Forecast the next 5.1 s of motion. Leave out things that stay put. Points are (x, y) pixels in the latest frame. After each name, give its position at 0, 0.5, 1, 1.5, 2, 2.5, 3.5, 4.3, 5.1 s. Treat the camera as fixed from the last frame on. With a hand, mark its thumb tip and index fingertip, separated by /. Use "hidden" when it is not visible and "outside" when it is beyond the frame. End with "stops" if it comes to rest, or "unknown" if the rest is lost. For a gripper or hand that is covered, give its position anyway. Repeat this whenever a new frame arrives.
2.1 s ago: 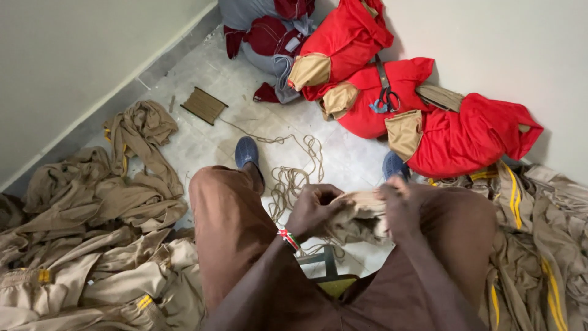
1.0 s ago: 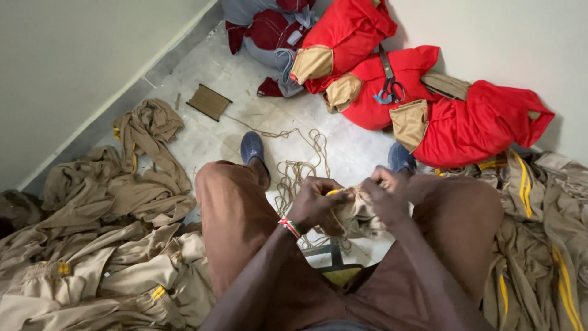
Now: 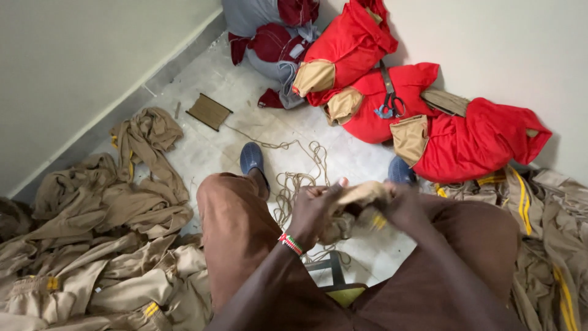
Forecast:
khaki trousers with yellow stripes: (358, 210) (352, 216) (353, 219) (361, 221) (354, 225) (359, 226) (355, 229) (351, 232) (349, 202)
left hand: (346, 183)/(343, 197) (335, 186)/(338, 188) (337, 194)/(337, 192) (354, 208)/(349, 192) (349, 205)/(351, 204) (355, 205)/(352, 204) (344, 211)/(347, 215) (346, 216)/(347, 218) (334, 179)/(336, 170)
right hand: (372, 195)/(390, 197) (340, 203)/(346, 176) (353, 195)/(355, 185) (356, 199)/(357, 191) (358, 196)/(361, 189) (371, 198)/(370, 192) (368, 202)/(368, 202) (358, 210)/(357, 207) (359, 181)/(355, 186)

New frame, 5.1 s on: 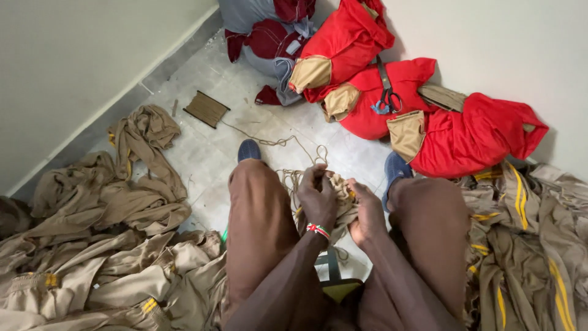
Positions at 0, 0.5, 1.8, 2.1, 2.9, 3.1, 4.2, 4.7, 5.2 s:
khaki trousers with yellow stripes: (340, 200) (340, 174) (348, 183) (354, 193) (327, 189) (325, 194) (329, 205) (344, 209) (327, 215)
tan drawstring cord: (292, 182) (309, 177) (298, 183) (297, 181) (291, 189) (291, 192) (291, 192) (295, 189) (298, 186)
thin metal threading needle: hidden hidden hidden hidden hidden hidden (369, 197) (415, 162) (457, 136)
left hand: (324, 177)/(326, 168) (353, 167)/(342, 157) (348, 197)/(341, 197) (341, 202)/(331, 216) (360, 209)/(345, 218) (364, 225)/(357, 228) (349, 224)/(343, 225) (369, 230)/(361, 232) (329, 207)/(318, 224)
right hand: (350, 179)/(346, 184) (353, 164)/(347, 167) (368, 161)/(349, 163) (412, 153)/(404, 158) (383, 162)/(370, 177) (344, 188)/(340, 197) (371, 179)/(369, 184) (408, 170)/(409, 163) (460, 137)/(459, 138)

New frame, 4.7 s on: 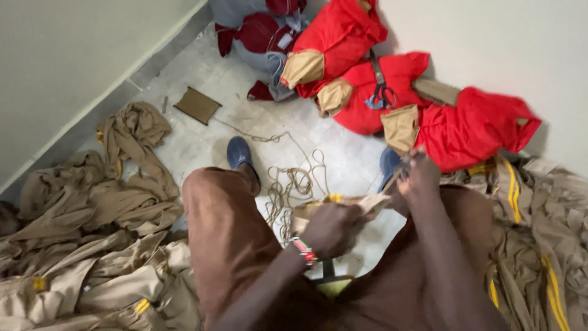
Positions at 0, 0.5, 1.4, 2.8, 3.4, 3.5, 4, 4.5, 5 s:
khaki trousers with yellow stripes: (340, 208) (322, 214) (350, 209) (322, 177) (320, 148) (319, 144) (309, 160) (304, 160) (303, 140)
scissors with blue-wrapped handle: (380, 85) (380, 85) (380, 85) (380, 85) (380, 83) (382, 82) (366, 169) (297, 160) (390, 91)
tan drawstring cord: (290, 186) (294, 183) (280, 190) (289, 213) (295, 179) (294, 174) (284, 197) (282, 199) (278, 163)
thin metal threading needle: (412, 158) (453, 131) (390, 160) hidden (388, 83) (394, 78) hidden hidden hidden
left hand: (365, 228)/(356, 231) (324, 205)/(313, 222) (331, 185)/(330, 180) (301, 159)/(303, 163) (314, 137)/(314, 143) (311, 131)/(314, 137) (286, 141)/(286, 154) (275, 152)/(278, 165) (319, 152)/(316, 160)
right hand: (404, 166)/(405, 159) (456, 132)/(456, 134) (374, 189)/(393, 184) (363, 184)/(377, 183) (378, 103)/(394, 91) (378, 102)/(395, 91) (366, 160)/(360, 172) (310, 167)/(316, 168) (386, 111)/(391, 110)

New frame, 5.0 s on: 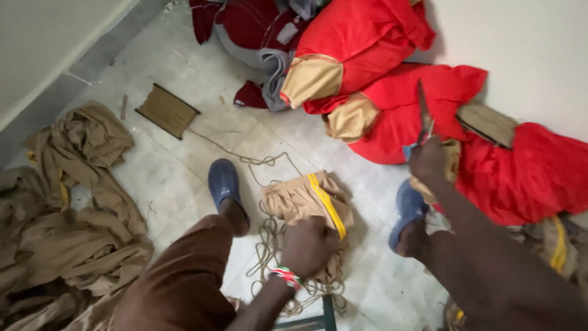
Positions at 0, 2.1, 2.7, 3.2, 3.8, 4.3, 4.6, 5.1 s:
scissors with blue-wrapped handle: (426, 124) (404, 133) stops
tan drawstring cord: (271, 244) outside outside outside outside outside stops
left hand: (331, 232)/(325, 239) outside outside outside outside outside outside outside
right hand: (415, 144)/(421, 142) outside outside outside outside outside outside outside

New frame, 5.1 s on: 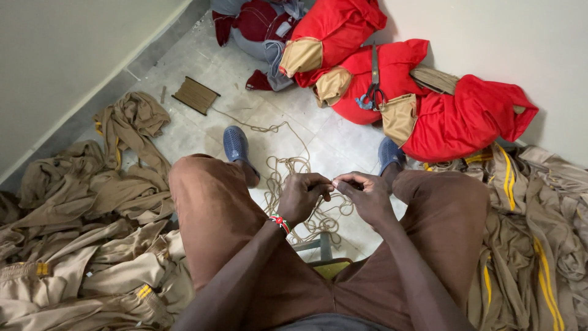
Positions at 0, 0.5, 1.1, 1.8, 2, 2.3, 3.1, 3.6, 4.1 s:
tan drawstring cord: (308, 200) (305, 200) (305, 201) (303, 198) (303, 197) (298, 194) (305, 197) (295, 193) (297, 196)
left hand: (329, 186)/(334, 189) (330, 188)/(334, 189) (331, 187)/(337, 188) (333, 187)/(335, 180) (333, 182)/(337, 181) (332, 181)/(333, 183) (329, 179)/(329, 179) (319, 177)/(323, 180) (322, 179)/(326, 179)
right hand: (336, 183)/(333, 179) (336, 188)/(333, 184) (335, 185)/(335, 187) (337, 181)/(333, 187) (339, 181)/(333, 187) (337, 183)/(335, 188) (334, 181)/(327, 188) (323, 179)/(323, 177) (326, 178)/(325, 186)

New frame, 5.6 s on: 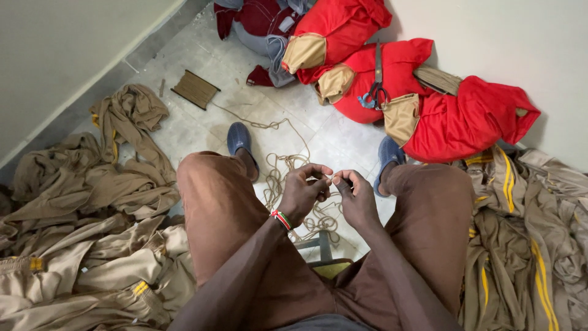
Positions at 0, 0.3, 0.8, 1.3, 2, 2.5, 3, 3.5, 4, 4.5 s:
tan drawstring cord: (299, 193) (296, 192) (299, 191) (296, 181) (312, 185) (375, 201) (369, 182) (364, 169) (361, 210) hidden
thin metal threading needle: (331, 178) (326, 177) (331, 179) (359, 179) (398, 179) (360, 161) (370, 157) (381, 153) (392, 149) hidden
khaki trousers with yellow stripes: hidden hidden hidden hidden (497, 170) (497, 170) (505, 181) (524, 137) (321, 118) (312, 192)
left hand: (329, 182)/(332, 173) (330, 182)/(331, 175) (332, 182)/(333, 176) (329, 191)/(330, 178) (341, 198)/(342, 195) (364, 165)/(363, 159) unknown
right hand: (336, 178)/(333, 180) (335, 179)/(332, 180) (333, 179)/(337, 170) (336, 186)/(332, 193) (416, 165)/(417, 156) (429, 178)/(430, 174) (507, 181)/(526, 186) (495, 122)/(497, 123) (416, 148)/(389, 155) (342, 177)/(344, 163)

